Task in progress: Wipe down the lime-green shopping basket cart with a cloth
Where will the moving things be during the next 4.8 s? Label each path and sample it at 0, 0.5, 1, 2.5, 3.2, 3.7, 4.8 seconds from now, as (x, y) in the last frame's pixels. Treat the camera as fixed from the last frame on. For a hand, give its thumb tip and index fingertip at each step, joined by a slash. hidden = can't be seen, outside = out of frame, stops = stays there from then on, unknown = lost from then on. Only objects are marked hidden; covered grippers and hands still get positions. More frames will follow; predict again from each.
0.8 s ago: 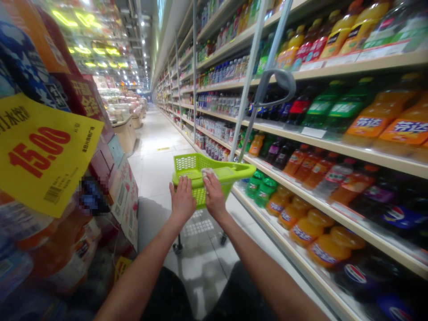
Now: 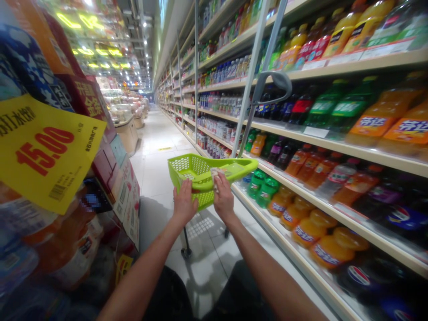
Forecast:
lime-green shopping cart: (204, 179) (204, 181) (203, 187) (206, 189) (205, 193) hidden (204, 199)
small white cloth: (217, 175) (213, 179) (228, 181) (229, 188) (217, 191) (219, 209) (222, 219)
left hand: (194, 199)/(192, 182) (198, 202)/(197, 185) (215, 206)/(214, 189) (209, 207)/(209, 188) (214, 210)/(213, 193) unknown
right hand: (216, 191)/(211, 176) (216, 193)/(211, 179) (234, 194)/(230, 181) (229, 202)/(220, 192) (220, 205)/(212, 193) (221, 220)/(216, 208) (229, 229)/(218, 225)

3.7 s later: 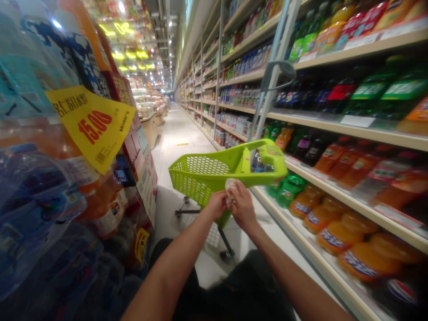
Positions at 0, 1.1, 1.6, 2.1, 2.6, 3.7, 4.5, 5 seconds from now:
small white cloth: (231, 189) (234, 202) (232, 194) (241, 184) (266, 172) (236, 191) (241, 185) (248, 177)
right hand: (232, 200)/(228, 188) (240, 212)/(229, 208) (237, 207)/(227, 200) (244, 197)/(234, 188) (261, 190)/(254, 177) (242, 205)/(230, 197) (246, 199)/(235, 190) (248, 194)/(239, 184)

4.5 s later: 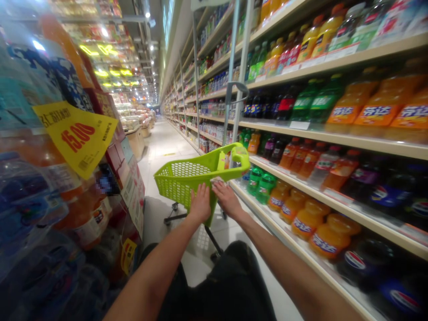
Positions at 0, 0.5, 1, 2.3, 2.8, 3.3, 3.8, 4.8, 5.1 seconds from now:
small white cloth: (217, 182) (222, 175) (224, 170) (235, 163) (227, 167) (237, 162) (215, 170) (199, 177) (200, 176)
left hand: (206, 202)/(208, 187) (206, 201)/(208, 186) (205, 201)/(206, 185) (192, 195)/(192, 181) (190, 198)/(189, 185) (191, 190)/(193, 178) (188, 196)/(190, 182) (185, 197)/(188, 183) (197, 194)/(201, 179)
right hand: (222, 194)/(212, 187) (223, 189)/(215, 181) (224, 184)/(217, 176) (239, 171)/(233, 162) (230, 172)/(225, 167) (237, 170)/(233, 164) (219, 177)/(213, 171) (199, 188)/(194, 178) (200, 190)/(199, 176)

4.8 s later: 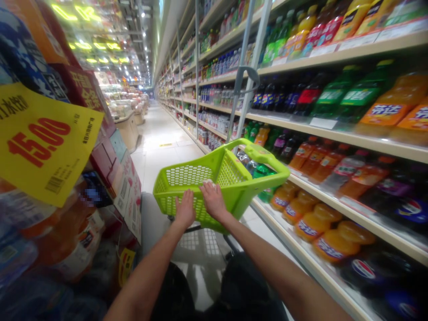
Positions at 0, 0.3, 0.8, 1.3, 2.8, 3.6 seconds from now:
lime-green shopping cart: (209, 188) (210, 186) (210, 186) (212, 186) (215, 194) (213, 193)
small white cloth: (207, 185) (208, 184) (212, 188) (201, 189) (165, 197) (183, 195)
left hand: (191, 209)/(193, 191) (206, 207)/(210, 188) (208, 193)/(215, 186) (207, 199)/(203, 186) (165, 200)/(168, 192) (181, 199)/(184, 191)
right hand: (208, 199)/(201, 186) (209, 202)/(207, 184) (226, 197)/(220, 185) (225, 197)/(221, 186) (232, 206)/(227, 196) (230, 207)/(225, 195)

